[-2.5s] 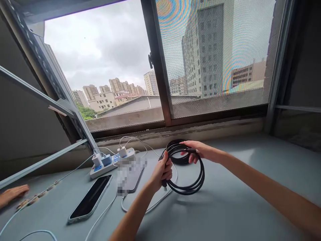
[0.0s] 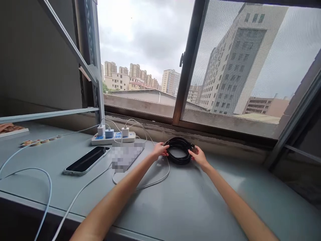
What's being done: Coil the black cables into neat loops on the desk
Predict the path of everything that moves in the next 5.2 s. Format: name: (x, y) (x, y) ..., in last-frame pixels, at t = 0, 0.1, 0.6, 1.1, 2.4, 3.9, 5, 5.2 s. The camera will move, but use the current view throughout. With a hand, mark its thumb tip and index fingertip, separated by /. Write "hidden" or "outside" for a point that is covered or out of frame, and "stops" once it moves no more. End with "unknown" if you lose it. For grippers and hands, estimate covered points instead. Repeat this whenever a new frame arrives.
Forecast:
left hand: (169, 144)/(168, 145) (169, 144)/(168, 144) (165, 139)/(163, 143) (161, 150)/(159, 151) stops
right hand: (188, 150)/(190, 146) (188, 149)/(191, 145) (192, 147)/(195, 145) (194, 160)/(194, 159) (194, 161)/(194, 160) (197, 157)/(196, 158) (189, 148)/(195, 150) (187, 150)/(192, 148)

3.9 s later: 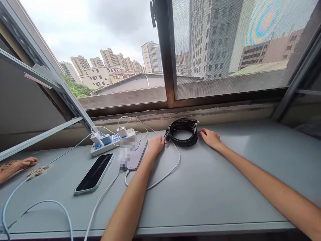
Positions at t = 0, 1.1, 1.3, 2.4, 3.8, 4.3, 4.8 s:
thick bundle of coiled black cables: (183, 134) (183, 134) (181, 133) (198, 130) (185, 135) (185, 136) (205, 132)
right hand: (202, 132)/(200, 133) (191, 127)/(198, 126) (190, 130)/(194, 126) (205, 117)/(206, 117) (193, 133)/(197, 123) (195, 134)/(195, 124) (212, 124)/(215, 122)

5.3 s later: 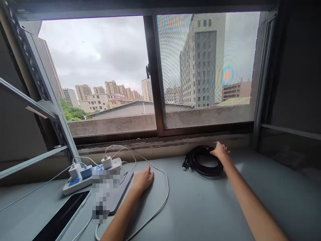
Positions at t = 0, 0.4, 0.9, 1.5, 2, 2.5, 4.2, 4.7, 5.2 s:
thick bundle of coiled black cables: (207, 161) (207, 163) (207, 164) (217, 162) (223, 162) (224, 160) (223, 157) stops
left hand: (152, 172)/(150, 173) (153, 172)/(151, 176) (151, 177)/(151, 177) (151, 176)/(151, 177) (152, 176)/(151, 177) (152, 176)/(151, 176) (152, 176)/(151, 176) (152, 175)/(151, 176) (182, 161)/(181, 162)
right hand: (213, 152)/(215, 145) (183, 168)/(183, 159) (184, 165)/(185, 162) (196, 161)/(194, 159) (201, 158)/(199, 155) (202, 152)/(202, 148) (226, 125)/(220, 129) (212, 141)/(212, 145) (226, 144)/(229, 144)

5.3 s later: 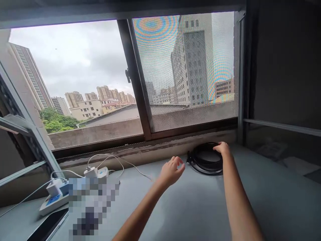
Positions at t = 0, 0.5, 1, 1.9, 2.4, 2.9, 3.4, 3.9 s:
black cable: hidden (212, 155) (194, 151) (152, 140) (143, 141) (149, 143) (158, 147) (161, 139)
left hand: (183, 165)/(182, 165) (216, 152)/(212, 161) (165, 122)/(172, 129) (92, 122)/(106, 125) (103, 126)/(109, 138) (142, 125)/(151, 138) (149, 130)/(142, 122) (152, 132)/(155, 141)
right hand: (214, 144)/(216, 144) (209, 129)/(207, 123) (209, 133)/(212, 136) (177, 125)/(174, 117) (163, 124)/(162, 111) (141, 151)/(143, 124) (169, 131)/(160, 122) (162, 129)/(158, 118)

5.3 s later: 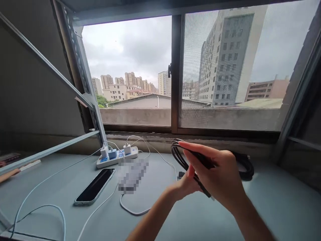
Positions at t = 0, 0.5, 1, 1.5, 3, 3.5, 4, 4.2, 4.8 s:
black cable: (191, 166) (184, 159) (192, 180) (190, 180) (187, 174) (182, 167) (185, 169) (187, 171) (190, 172)
right hand: (187, 151)/(179, 143) (195, 147)/(193, 143) (199, 165)/(193, 162) (196, 167)/(193, 159) (194, 161)/(197, 174) (193, 161)/(194, 166) (193, 162)/(195, 172) (194, 161)/(196, 172) (196, 161)/(198, 166)

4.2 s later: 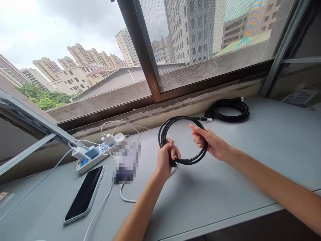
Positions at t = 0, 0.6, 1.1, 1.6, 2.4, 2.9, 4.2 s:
black cable: (183, 141) (187, 140) (185, 142) (184, 144) (184, 136) (182, 137) (180, 132)
left hand: (175, 146)/(173, 148) (175, 145)/(184, 144) (169, 140)/(176, 145) (165, 138)/(173, 141) (162, 130)/(171, 135) (163, 130)/(170, 138) (163, 140)/(162, 135)
right hand: (188, 127)/(193, 137) (192, 125)/(194, 131) (190, 128)/(192, 129) (195, 125)/(194, 128) (195, 121)/(197, 117) (193, 130)/(196, 120) (191, 135)/(190, 132)

